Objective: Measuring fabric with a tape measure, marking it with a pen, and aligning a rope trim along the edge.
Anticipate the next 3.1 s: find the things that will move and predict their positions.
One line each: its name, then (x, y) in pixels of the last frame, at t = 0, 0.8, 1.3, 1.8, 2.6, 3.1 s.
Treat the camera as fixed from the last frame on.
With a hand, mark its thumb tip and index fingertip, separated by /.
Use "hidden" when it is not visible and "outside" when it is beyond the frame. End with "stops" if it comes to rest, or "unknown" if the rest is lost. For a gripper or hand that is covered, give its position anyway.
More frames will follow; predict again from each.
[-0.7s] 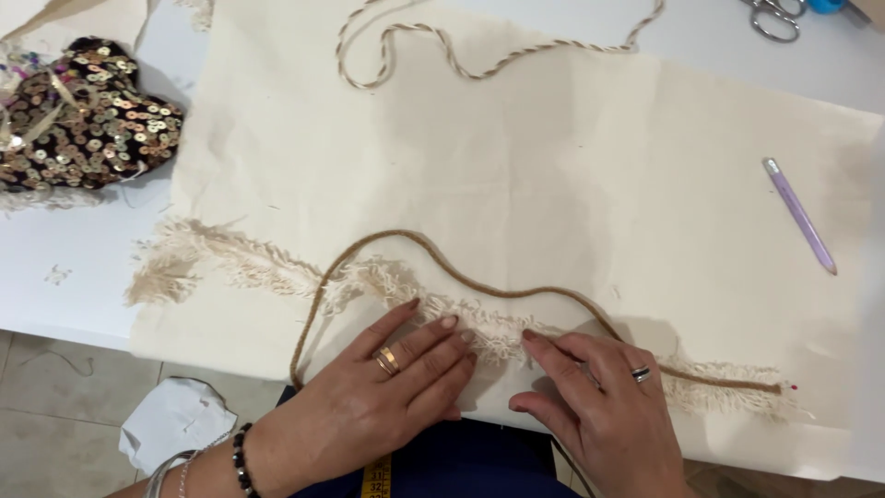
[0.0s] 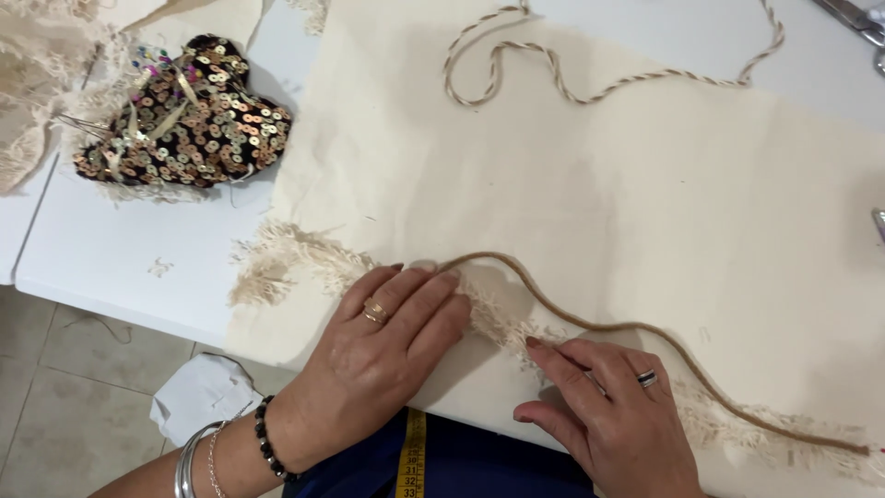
brown rope trim: (560, 313) (505, 301) (515, 304) stops
cream fringe strip: (505, 328) (478, 316) (489, 317) (495, 322) (515, 332) (498, 323)
left hand: (444, 325)/(464, 303) (375, 308)/(401, 296) (448, 346)/(468, 325) (443, 347)/(460, 330) (510, 398)/(497, 319) (497, 417)/(494, 351)
right hand: (515, 406)/(536, 345) (490, 394)/(504, 315) (508, 378)/(519, 319) (545, 338)/(548, 335) (529, 368)/(532, 348) (511, 341)/(515, 330)

